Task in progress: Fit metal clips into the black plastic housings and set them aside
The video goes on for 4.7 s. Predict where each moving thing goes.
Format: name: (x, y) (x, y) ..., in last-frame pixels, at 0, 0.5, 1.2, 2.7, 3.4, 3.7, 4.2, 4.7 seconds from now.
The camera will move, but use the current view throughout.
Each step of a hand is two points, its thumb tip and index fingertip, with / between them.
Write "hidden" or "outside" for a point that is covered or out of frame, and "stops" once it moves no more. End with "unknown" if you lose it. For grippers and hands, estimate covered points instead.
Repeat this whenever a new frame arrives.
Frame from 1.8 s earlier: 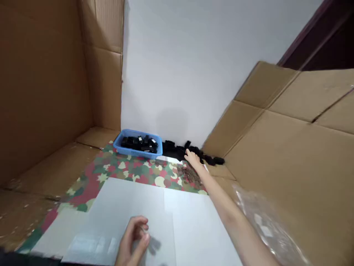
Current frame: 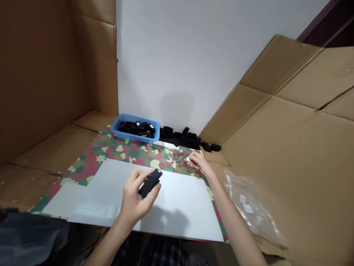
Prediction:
black plastic housing: (150, 183) (154, 184) (164, 195) (162, 200) (166, 207) (167, 207) (167, 206) (164, 206)
small metal clip: (188, 160) (180, 170) (172, 182) hidden (174, 202) stops
left hand: (158, 183)/(157, 173) (157, 177)/(160, 181) (167, 190)/(174, 194) (163, 190)/(170, 196) (175, 204)/(172, 212) (178, 206)/(173, 213) (177, 203)/(172, 210) (173, 206)/(172, 210)
right hand: (188, 157)/(189, 160) (182, 170)/(181, 169) (173, 184)/(172, 184) (174, 190)/(176, 187) (175, 206)/(175, 204) (176, 207)/(176, 205) (177, 207)/(176, 203) (174, 209)/(176, 206)

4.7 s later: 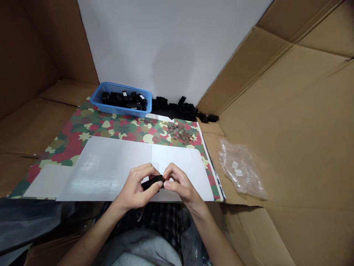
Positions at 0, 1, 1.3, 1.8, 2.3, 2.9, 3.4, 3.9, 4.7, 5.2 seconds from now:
black plastic housing: (153, 183) (154, 188) (158, 190) (158, 186) (159, 185) (161, 177) (173, 179) (178, 181) (182, 179) (182, 190)
left hand: (163, 181)/(162, 185) (162, 182)/(160, 188) (164, 185)/(164, 193) (167, 179)/(163, 186) (169, 181)/(164, 188) (166, 164)/(170, 170) (154, 120)/(151, 119) (158, 121)/(155, 119) (165, 176)/(159, 179) (167, 181)/(158, 182)
right hand: (164, 184)/(166, 180) (165, 180)/(168, 195) (163, 182)/(168, 198) (166, 180)/(172, 186) (167, 185)/(175, 187) (164, 177)/(163, 174) (179, 177)/(173, 175) (183, 177)/(178, 176) (180, 185)/(187, 176) (180, 196)/(183, 184)

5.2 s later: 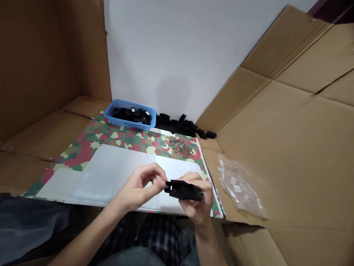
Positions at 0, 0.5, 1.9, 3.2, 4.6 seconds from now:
black plastic housing: (184, 191) (190, 192) (165, 195) (175, 192) (165, 190)
small metal spring clip: (166, 185) (172, 191) hidden hidden hidden
left hand: (173, 181)/(164, 184) (171, 185)/(171, 191) (162, 198)/(169, 193) (163, 195)/(168, 192) (150, 197)/(152, 186)
right hand: (183, 196)/(185, 186) (190, 199)/(195, 187) (163, 198)/(165, 192) (171, 193)/(170, 190) (179, 191)/(175, 187)

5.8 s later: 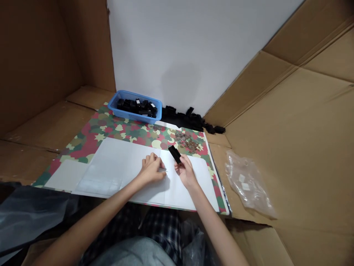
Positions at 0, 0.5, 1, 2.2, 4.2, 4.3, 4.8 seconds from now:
black plastic housing: (175, 154) (189, 152) (173, 166) (180, 170) hidden hidden hidden
black plastic housing: hidden hidden hidden hidden (177, 123) (167, 130) (150, 143)
small metal spring clip: (163, 169) (157, 150) hidden hidden hidden hidden hidden
left hand: (163, 174)/(162, 169) (158, 153)/(154, 155) (171, 161)/(166, 165) (176, 169)/(171, 172) (154, 114)/(159, 121) (160, 119)/(164, 125) (150, 137)/(155, 137)
right hand: (179, 157)/(180, 158) (193, 156)/(186, 159) (173, 165)/(168, 169) (181, 165)/(172, 172) (180, 116)/(179, 124) (171, 123)/(169, 129) (180, 135)/(180, 133)

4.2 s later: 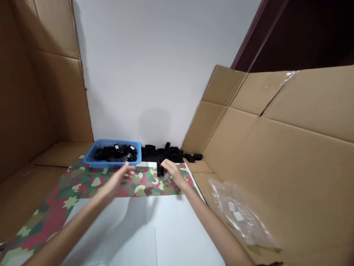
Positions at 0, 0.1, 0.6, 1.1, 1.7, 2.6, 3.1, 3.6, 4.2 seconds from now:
black plastic housing: (160, 168) (153, 179) (137, 200) (134, 218) (141, 233) (112, 246) (113, 245) outside (143, 265)
small metal clip: hidden hidden hidden hidden (167, 199) (133, 222) (133, 221) (139, 232) (163, 228)
left hand: (137, 167)/(143, 172) (144, 169)/(148, 174) (135, 191)/(140, 191) (145, 215)/(137, 211) (143, 214)/(149, 223) (113, 224)/(120, 220) (113, 224)/(121, 219) (124, 244)/(133, 237) outside/(150, 251)
right hand: (162, 161)/(163, 168) (155, 171)/(154, 177) (168, 177)/(168, 174) (169, 176)/(171, 176) (168, 198)/(171, 198) unknown

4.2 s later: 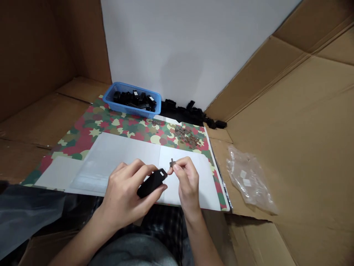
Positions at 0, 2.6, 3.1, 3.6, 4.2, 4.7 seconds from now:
black plastic housing: (152, 183) (149, 183) (149, 186) (147, 187) (156, 196) (154, 194)
small metal clip: (173, 163) hidden hidden hidden hidden (161, 190)
left hand: (162, 187)/(159, 175) (157, 168)/(159, 181) (156, 175)/(162, 184) (150, 174)/(159, 184) (160, 194)/(159, 204) (159, 190)/(156, 203)
right hand: (175, 164)/(173, 171) (172, 175)/(166, 173) unknown

